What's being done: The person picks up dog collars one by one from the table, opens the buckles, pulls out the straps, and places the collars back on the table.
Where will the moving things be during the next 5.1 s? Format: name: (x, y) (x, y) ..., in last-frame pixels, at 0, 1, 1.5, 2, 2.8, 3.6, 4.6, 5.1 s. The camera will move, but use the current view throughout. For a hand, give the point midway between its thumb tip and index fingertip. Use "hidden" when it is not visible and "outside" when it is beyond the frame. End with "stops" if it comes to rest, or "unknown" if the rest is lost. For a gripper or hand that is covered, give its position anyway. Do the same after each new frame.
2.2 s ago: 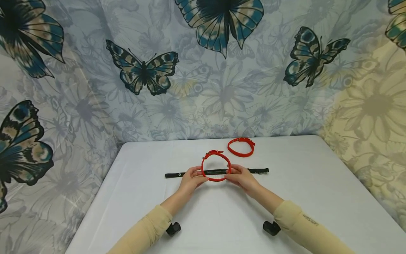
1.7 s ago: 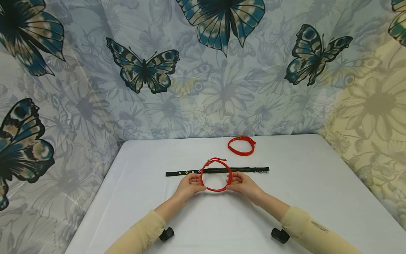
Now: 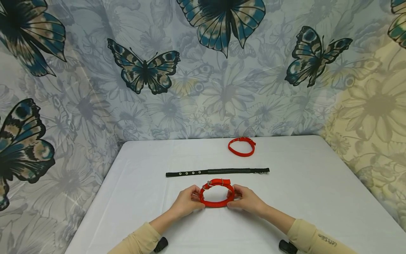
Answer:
left hand: (209, 202) (209, 199) (209, 200) (208, 197) (208, 196) (209, 194) (210, 190) (211, 190)
right hand: (233, 201) (233, 201) (234, 199) (234, 199) (235, 193) (233, 188) (233, 188) (229, 186)

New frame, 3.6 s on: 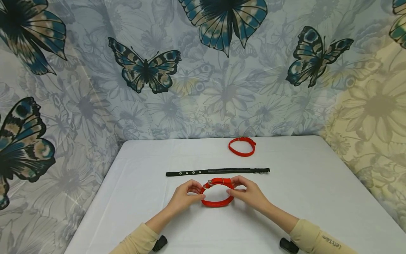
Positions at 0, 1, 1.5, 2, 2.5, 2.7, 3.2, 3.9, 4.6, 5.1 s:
left hand: (210, 193) (210, 190) (211, 190) (215, 187) (216, 188) (216, 188) (224, 187) (224, 188) (222, 186) (226, 188)
right hand: (234, 188) (233, 188) (230, 186) (229, 186) (227, 186) (226, 186) stops

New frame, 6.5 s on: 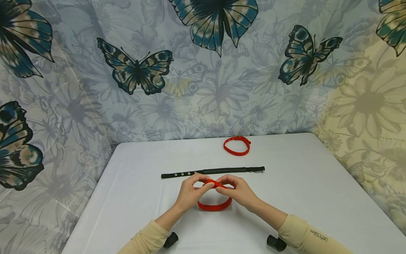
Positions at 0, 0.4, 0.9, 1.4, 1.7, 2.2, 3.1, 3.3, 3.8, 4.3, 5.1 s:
red dog collar: (214, 195) (216, 198) (215, 198) (215, 198) (216, 200) stops
left hand: (218, 183) (217, 182) (221, 179) (215, 174) (213, 172) (216, 175) (215, 174) (215, 174) (215, 179) (212, 196) (213, 193)

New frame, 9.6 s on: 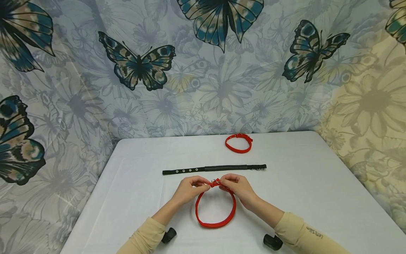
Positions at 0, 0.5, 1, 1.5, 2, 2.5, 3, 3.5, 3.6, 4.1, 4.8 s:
red dog collar: (216, 204) (214, 205) (212, 207) (212, 208) (212, 207) (212, 208) (215, 208) (216, 200) (215, 195) (218, 188) (219, 188)
left hand: (215, 186) (213, 186) (214, 186) (213, 186) (212, 188) (211, 189) (204, 181) (188, 174) (186, 174) (181, 179) (179, 189)
right hand: (225, 181) (227, 180) (227, 181) (222, 185) (223, 185) (224, 184) (236, 179) (251, 171) (253, 170) (268, 170) (273, 179)

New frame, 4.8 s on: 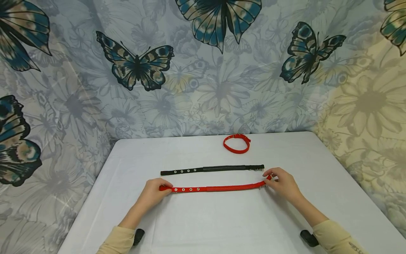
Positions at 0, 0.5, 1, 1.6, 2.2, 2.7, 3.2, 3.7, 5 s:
red dog collar: (237, 144) (237, 144) (237, 144) (237, 144) (237, 144) (237, 144) (238, 144) (236, 144) (217, 158)
left hand: (177, 190) (176, 194) (176, 194) (194, 187) (221, 160) (229, 149) (231, 143) (230, 144) (208, 160)
right hand: (271, 179) (271, 185) (270, 184) (258, 175) (254, 156) (258, 150) (256, 147) (254, 147) (235, 161)

